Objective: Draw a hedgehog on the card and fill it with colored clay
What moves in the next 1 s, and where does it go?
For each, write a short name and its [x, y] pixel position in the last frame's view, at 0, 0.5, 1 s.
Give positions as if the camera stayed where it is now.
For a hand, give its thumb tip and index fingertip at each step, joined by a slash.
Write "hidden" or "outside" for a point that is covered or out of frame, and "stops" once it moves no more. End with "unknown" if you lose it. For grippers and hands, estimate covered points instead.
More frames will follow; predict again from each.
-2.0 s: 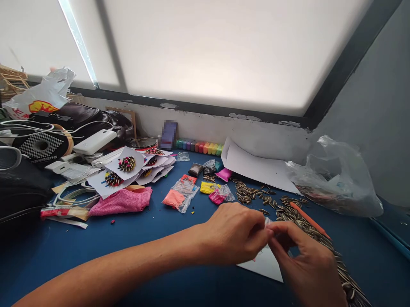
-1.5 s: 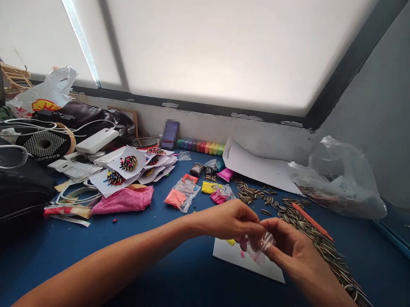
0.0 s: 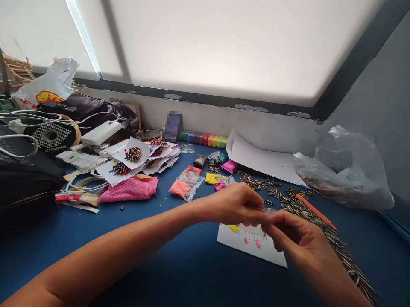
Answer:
small clear bag of pink clay: [261, 222] [227, 181] hidden
left hand: [277, 226]/[258, 226] [222, 186]/[225, 181] [213, 183]/[216, 184]
right hand: [261, 224]/[261, 230] [269, 218]/[270, 229] [281, 218]/[272, 206]

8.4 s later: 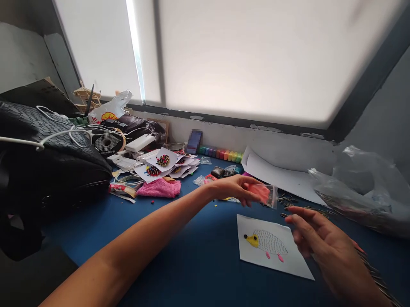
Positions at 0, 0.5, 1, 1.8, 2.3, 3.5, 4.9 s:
clear bag of orange clay: [261, 194] [270, 215] [270, 218] [274, 215] [277, 214] [279, 214] [274, 215]
left hand: [266, 201]/[267, 189] [278, 210]/[269, 207] [272, 207]/[271, 209] [274, 213]/[268, 202] [280, 209]/[265, 204] [280, 211]/[265, 205] [279, 207]/[271, 211]
right hand: [288, 211]/[287, 211] [281, 217]/[283, 225] [280, 221]/[282, 229] [283, 217]/[281, 230] [285, 218]/[286, 226] [291, 219]/[293, 221] [279, 223]/[278, 211]

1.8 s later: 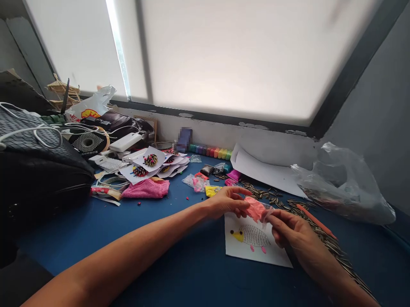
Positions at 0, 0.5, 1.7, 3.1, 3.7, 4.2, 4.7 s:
clear bag of orange clay: [257, 210] [259, 209] [261, 209] [257, 210] [256, 212] [254, 218] [257, 216]
left hand: [257, 208]/[253, 198] [262, 204]/[250, 199] [262, 206]/[249, 201] [261, 203]/[255, 206] [253, 211]/[260, 209] [252, 219]/[251, 221] [263, 213]/[258, 210]
right hand: [264, 212]/[263, 224] [266, 213]/[268, 220] [272, 213]/[274, 215] [261, 217]/[261, 205] [258, 219]/[259, 210] [252, 225]/[252, 217] [256, 222]/[258, 214]

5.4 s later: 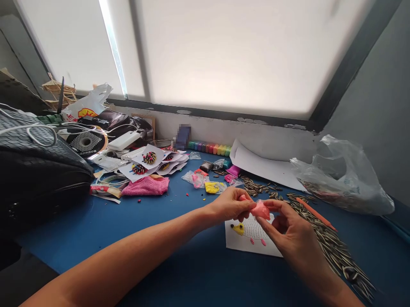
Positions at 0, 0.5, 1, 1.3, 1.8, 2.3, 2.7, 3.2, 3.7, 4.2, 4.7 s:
clear bag of orange clay: [258, 210] [257, 210] [258, 210] [253, 209] [250, 203] [242, 199] [249, 207] [232, 184] [233, 181] [228, 180] [228, 180]
lump of orange clay: hidden hidden [267, 213] [258, 214] [269, 206] [272, 205] [282, 213] [306, 210] [283, 210] [275, 205] [268, 209]
left hand: [259, 207]/[251, 209] [251, 209]/[255, 209] [267, 209]/[256, 210] [256, 209]/[248, 206] [259, 199]/[256, 198] [244, 197]/[249, 194] [255, 204]/[259, 203] [230, 182]/[235, 182] [237, 172]/[240, 172] [281, 206]/[279, 214] [280, 203]/[271, 214]
right hand: [258, 217]/[261, 209] [256, 216]/[257, 208] [257, 213]/[263, 211] [253, 216]/[258, 215] [265, 208]/[270, 207] [270, 205]/[263, 196] [264, 208]/[263, 209] [288, 196]/[285, 214] [280, 193]/[274, 214] [266, 208]/[266, 202] [270, 212]/[269, 211]

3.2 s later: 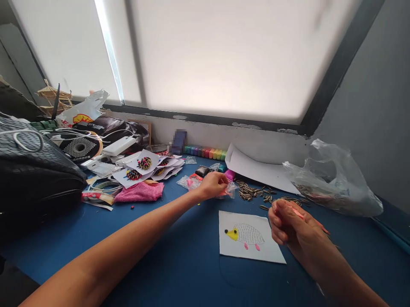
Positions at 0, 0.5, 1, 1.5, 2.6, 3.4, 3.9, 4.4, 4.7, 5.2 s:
lump of orange clay: [295, 212] [273, 213] [266, 208] [260, 213] [258, 212] [261, 212] [262, 217] [268, 205] [263, 200] [260, 216]
left hand: [224, 186]/[229, 186] [231, 176]/[234, 175] [271, 209]/[271, 217] [271, 206]/[263, 217] [271, 207]/[263, 216] [269, 220]/[268, 213] [265, 220]/[263, 208] [267, 213]/[259, 208] [278, 202]/[274, 218] [278, 212]/[267, 224]
right hand: [277, 199]/[276, 217] [270, 197]/[265, 217] [257, 212]/[259, 206] [262, 216]/[261, 215] [262, 213]/[261, 214] [264, 211]/[263, 216] [264, 214]/[256, 210] [273, 205]/[273, 206] [265, 218]/[259, 212] [264, 211]/[263, 208]

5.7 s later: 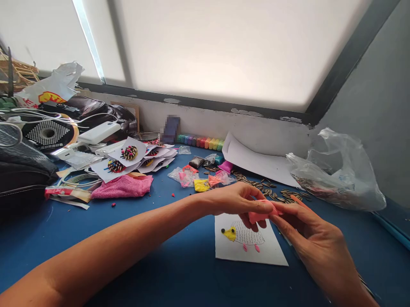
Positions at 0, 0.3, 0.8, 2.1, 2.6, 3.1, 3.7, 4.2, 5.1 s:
lump of orange clay: [263, 213] [259, 215] [259, 214] [259, 215] [254, 209] [261, 210] [267, 208] [264, 211] [266, 237]
left hand: [288, 214]/[269, 218] [287, 214]/[273, 222] [293, 221]/[273, 218] [268, 223]/[265, 219] [274, 206]/[270, 207] [289, 204]/[270, 204] [276, 217]/[266, 207] [274, 216]/[260, 215] [269, 240]/[259, 238]
right hand: [271, 216]/[266, 207] [271, 218]/[267, 206] [272, 218]/[267, 215] [272, 219]/[276, 228] [286, 211]/[290, 230] [269, 211]/[264, 204] [278, 208]/[268, 206] [272, 210]/[266, 211] [264, 228]/[260, 232]

